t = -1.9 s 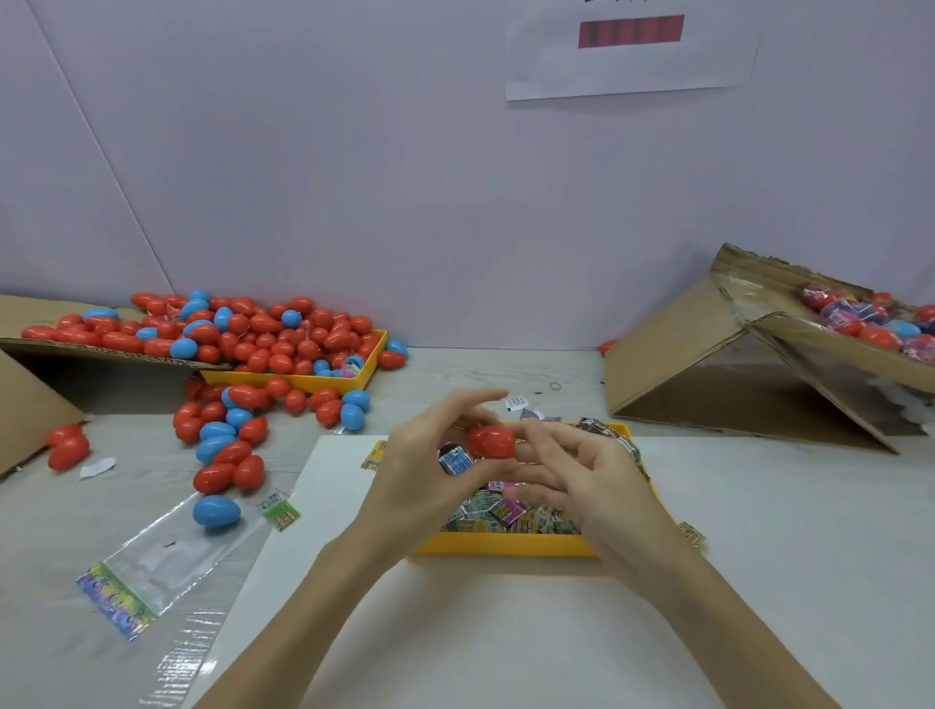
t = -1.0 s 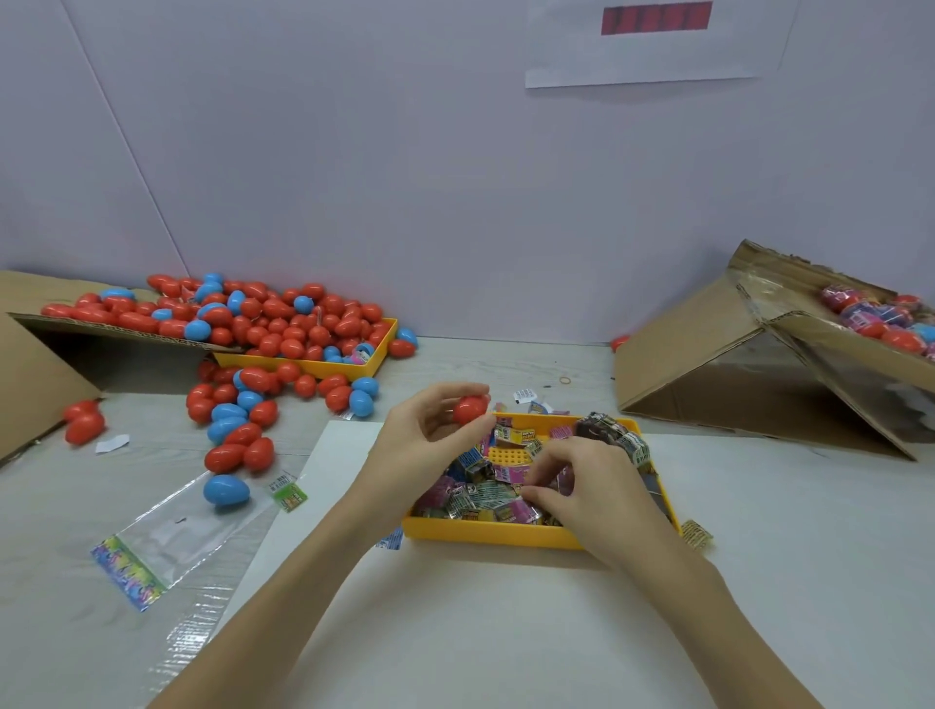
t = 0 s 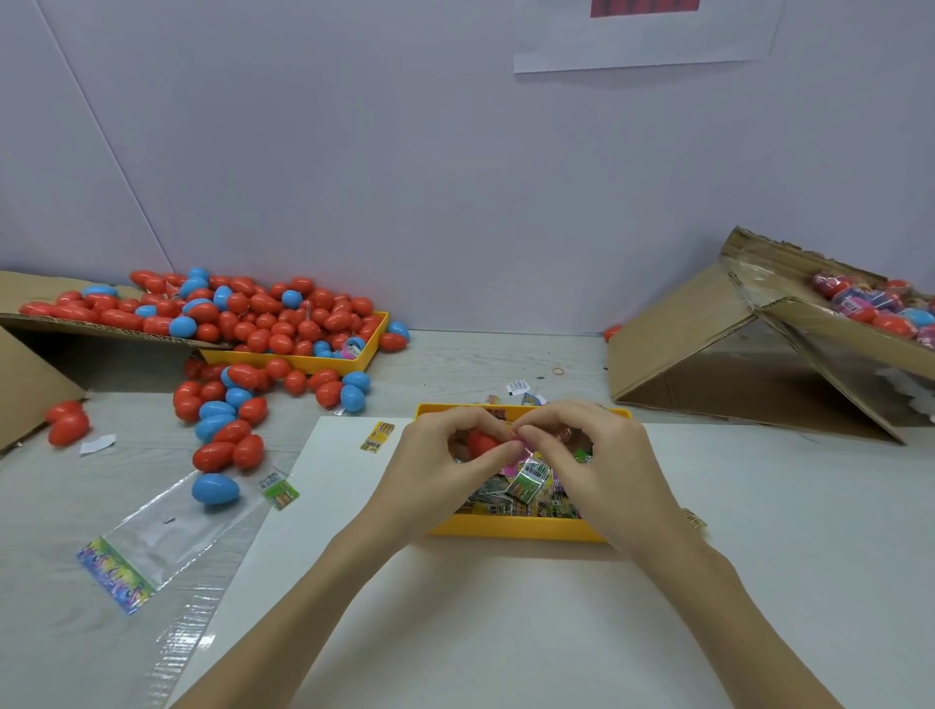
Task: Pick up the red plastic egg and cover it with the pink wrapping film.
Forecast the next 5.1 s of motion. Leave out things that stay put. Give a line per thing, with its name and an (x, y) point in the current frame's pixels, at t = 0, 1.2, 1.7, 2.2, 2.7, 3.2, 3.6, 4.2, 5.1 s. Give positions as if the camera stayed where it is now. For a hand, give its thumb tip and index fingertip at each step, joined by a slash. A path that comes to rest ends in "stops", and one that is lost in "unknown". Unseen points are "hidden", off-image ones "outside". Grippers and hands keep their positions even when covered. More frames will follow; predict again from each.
red plastic egg: (484, 443) (508, 423) (506, 423) (504, 422) (502, 417) (504, 415) (503, 413) (509, 408) (516, 429)
pink wrapping film: (519, 450) (544, 420) (537, 424) (536, 425) (528, 425) (535, 415) (532, 416) (534, 408) (532, 438)
left hand: (524, 444)/(519, 442) (515, 427)/(511, 377) (512, 427)/(510, 381) (510, 425)/(509, 382) (511, 424)/(510, 388) (515, 420)/(511, 392) (515, 421)/(514, 389) (521, 434)/(512, 376) (508, 437)/(516, 389)
right hand: (524, 429)/(515, 420) (546, 409)/(540, 413) (545, 411)/(533, 408) (547, 407)/(535, 407) (532, 417)/(521, 410) (546, 405)/(534, 403) (535, 414)/(526, 407) (532, 415)/(525, 407) (527, 426)/(505, 439)

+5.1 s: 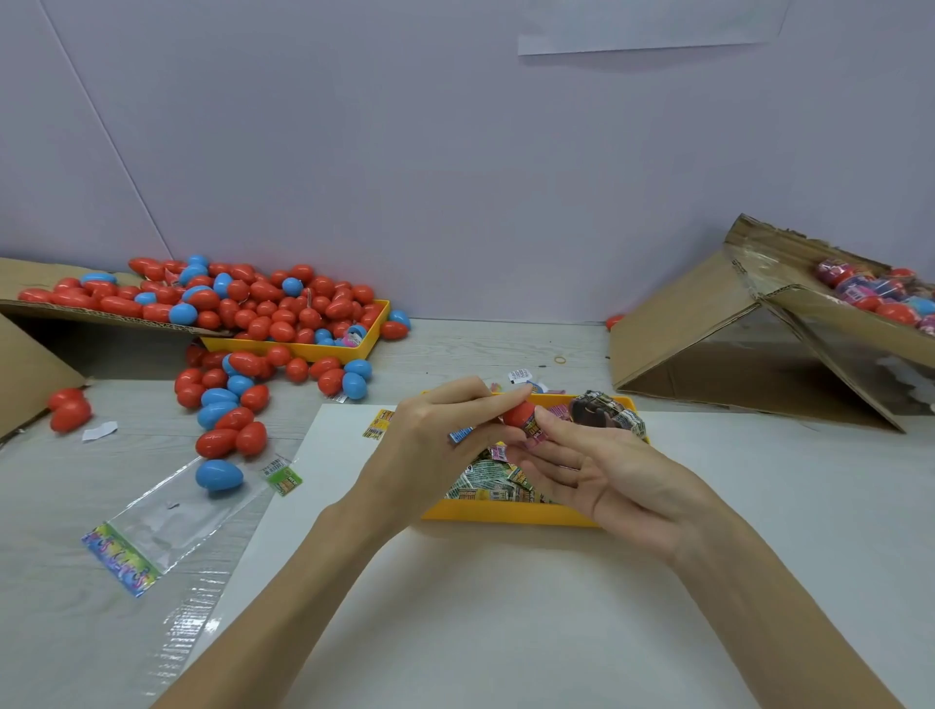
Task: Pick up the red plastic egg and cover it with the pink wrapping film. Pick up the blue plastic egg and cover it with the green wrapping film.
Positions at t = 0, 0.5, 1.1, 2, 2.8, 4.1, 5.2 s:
red plastic egg: (520, 415) (519, 412) (533, 430) (522, 418) hidden hidden hidden
blue plastic egg: (354, 386) (354, 386) (354, 386) (354, 386) (354, 386) (468, 394) (469, 430)
left hand: (511, 423)/(520, 375) (516, 412)/(519, 372) (515, 411)/(527, 384) (510, 400)/(526, 374) (433, 359)/(453, 360) (480, 407)/(482, 377) (519, 423)/(512, 431)
right hand: (531, 412)/(509, 425) (533, 403)/(502, 419) (529, 407)/(502, 417) (532, 389)/(496, 409) (613, 340)/(583, 332) (509, 460)/(502, 440) (527, 404)/(525, 394)

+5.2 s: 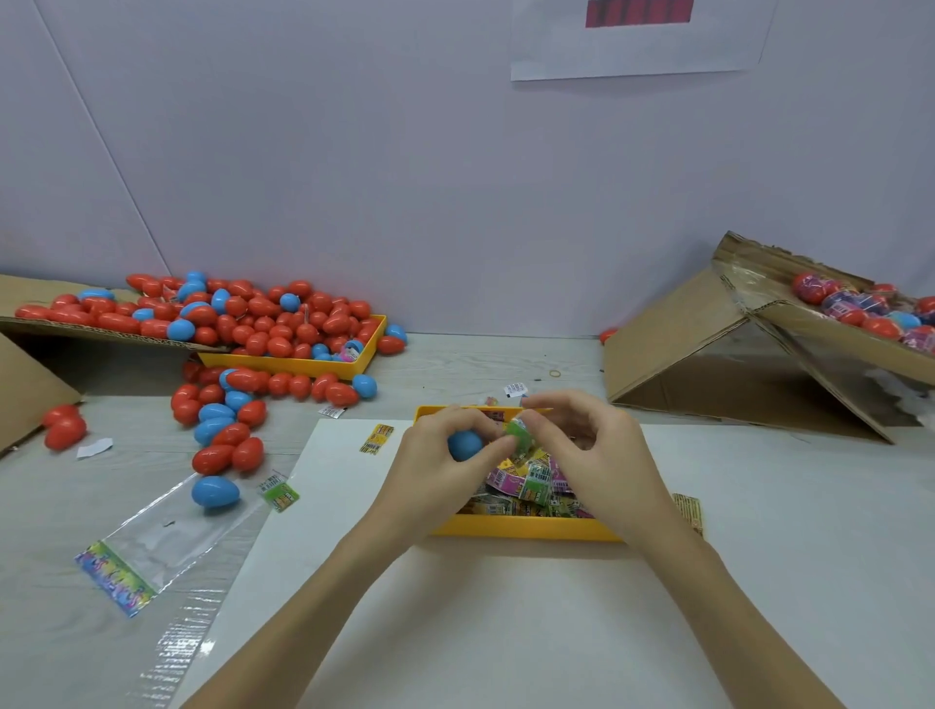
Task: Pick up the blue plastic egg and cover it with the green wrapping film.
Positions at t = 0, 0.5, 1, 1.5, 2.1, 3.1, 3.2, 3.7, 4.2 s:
blue plastic egg: (466, 444) (464, 450) (474, 445) (493, 425) (490, 423) (507, 432) (507, 433) (501, 432) (496, 428)
green wrapping film: (519, 433) (503, 425) (515, 419) (546, 415) (544, 414) (532, 416) (533, 416) (526, 420) (524, 420)
left hand: (515, 437)/(508, 445) (496, 425)/(503, 424) (508, 430)/(505, 414) (507, 442)/(514, 410) (512, 435)/(517, 397) (505, 433)/(515, 407) (504, 432)/(516, 405) (501, 435)/(514, 406) (494, 431)/(511, 399)
right hand: (523, 418)/(521, 409) (532, 410)/(535, 420) (523, 421)/(519, 417) (549, 410)/(545, 405) (549, 404)/(544, 405) (540, 415)/(538, 404) (542, 413)/(538, 404) (529, 427)/(530, 405) (532, 425)/(534, 408)

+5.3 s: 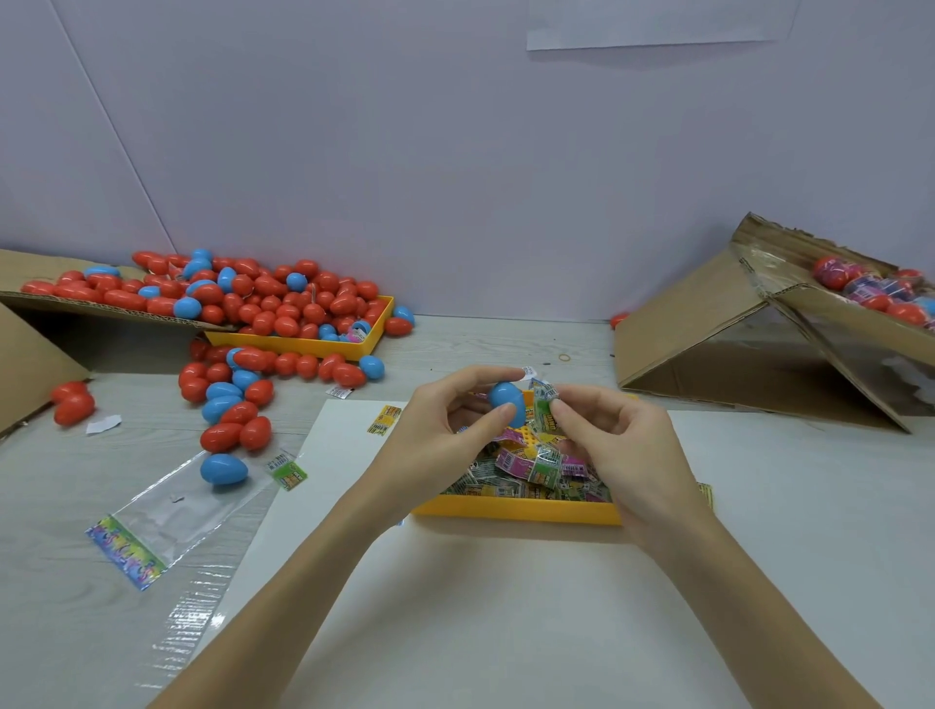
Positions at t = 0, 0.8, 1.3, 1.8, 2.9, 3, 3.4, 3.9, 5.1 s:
blue plastic egg: (507, 403) (511, 409) (510, 407) (514, 401) (518, 403) (518, 404) (520, 407) (519, 403) (536, 415)
green wrapping film: (544, 403) (537, 407) (535, 403) (537, 402) (544, 409) (545, 410) (543, 409) (542, 407) (543, 424)
left hand: (507, 409)/(523, 373) (509, 412)/(528, 376) (514, 415)/(520, 379) (517, 414)/(519, 383) (526, 414)/(518, 374) (527, 416)/(521, 379) (526, 418)/(525, 384) (524, 414)/(525, 380) (521, 411)/(536, 367)
right hand: (554, 405)/(550, 389) (546, 406)/(544, 393) (531, 413)/(539, 397) (532, 410)/(536, 394) (555, 388)/(547, 386) (553, 390)/(545, 388) (559, 386)/(547, 385) (553, 390)/(541, 386) (543, 399)/(528, 409)

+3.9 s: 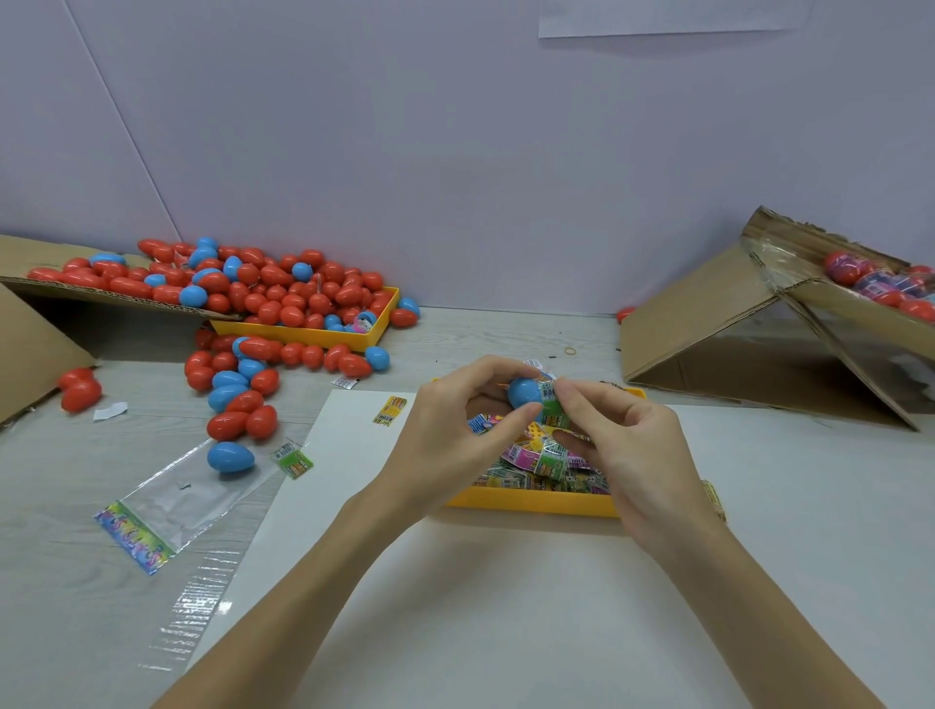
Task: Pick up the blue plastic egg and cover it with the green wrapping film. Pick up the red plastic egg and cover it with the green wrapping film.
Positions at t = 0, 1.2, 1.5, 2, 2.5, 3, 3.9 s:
blue plastic egg: (526, 395) (544, 407) (546, 419) (538, 417) (864, 272) stops
green wrapping film: (549, 399) (551, 416) (548, 424) (535, 411) (857, 273) stops
red plastic egg: (354, 365) (354, 365) (354, 365) (354, 365) (354, 365) (360, 366) (538, 396)
left hand: (532, 406)/(533, 372) (528, 403)/(545, 359) (528, 406)/(542, 362) (523, 402)/(538, 360) (473, 365)/(480, 366) (373, 390)/(368, 363) (539, 416)/(540, 350)
right hand: (562, 382)/(550, 378) (552, 390)/(537, 400) (542, 385)/(524, 393) (547, 390)/(520, 413) (684, 301)/(631, 304) (568, 384)/(537, 401) (547, 390)/(529, 368)

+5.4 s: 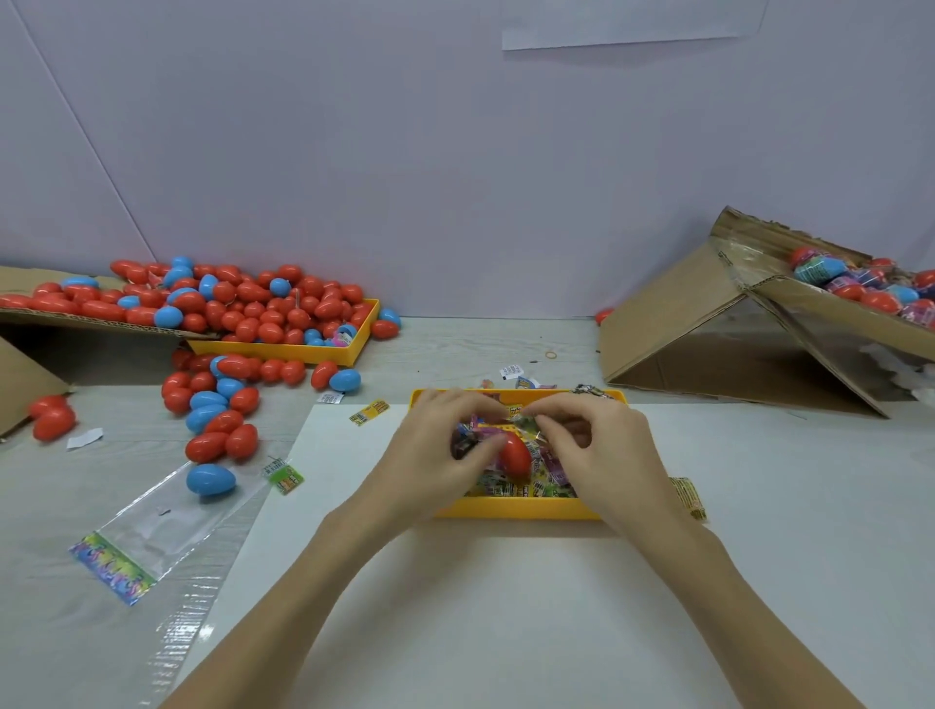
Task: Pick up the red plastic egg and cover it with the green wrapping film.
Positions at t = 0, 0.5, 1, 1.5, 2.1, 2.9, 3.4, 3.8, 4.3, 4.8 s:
red plastic egg: (513, 456) (495, 419) (492, 401) (509, 416) (495, 417) (507, 425) (499, 422) (499, 402) (505, 392) (512, 393)
green wrapping film: (529, 421) (544, 416) (551, 401) (556, 386) (537, 417) (533, 414) (524, 410) (525, 394) (535, 384) (539, 386)
left hand: (505, 432)/(512, 412) (506, 404)/(513, 398) (503, 405)/(495, 381) (520, 416)/(517, 382) (510, 413)/(520, 404) (515, 430)/(514, 378) (510, 422)/(507, 378) (516, 416)/(499, 380) (520, 422)/(503, 346) (492, 400)/(511, 348)
right hand: (541, 414)/(524, 415) (542, 409)/(544, 418) (548, 407)/(539, 391) (550, 385)/(540, 395) (521, 413)/(518, 415) (532, 402)/(533, 413) (524, 412)/(521, 412) (519, 408)/(527, 388) (528, 399)/(514, 396) (531, 397)/(515, 410)

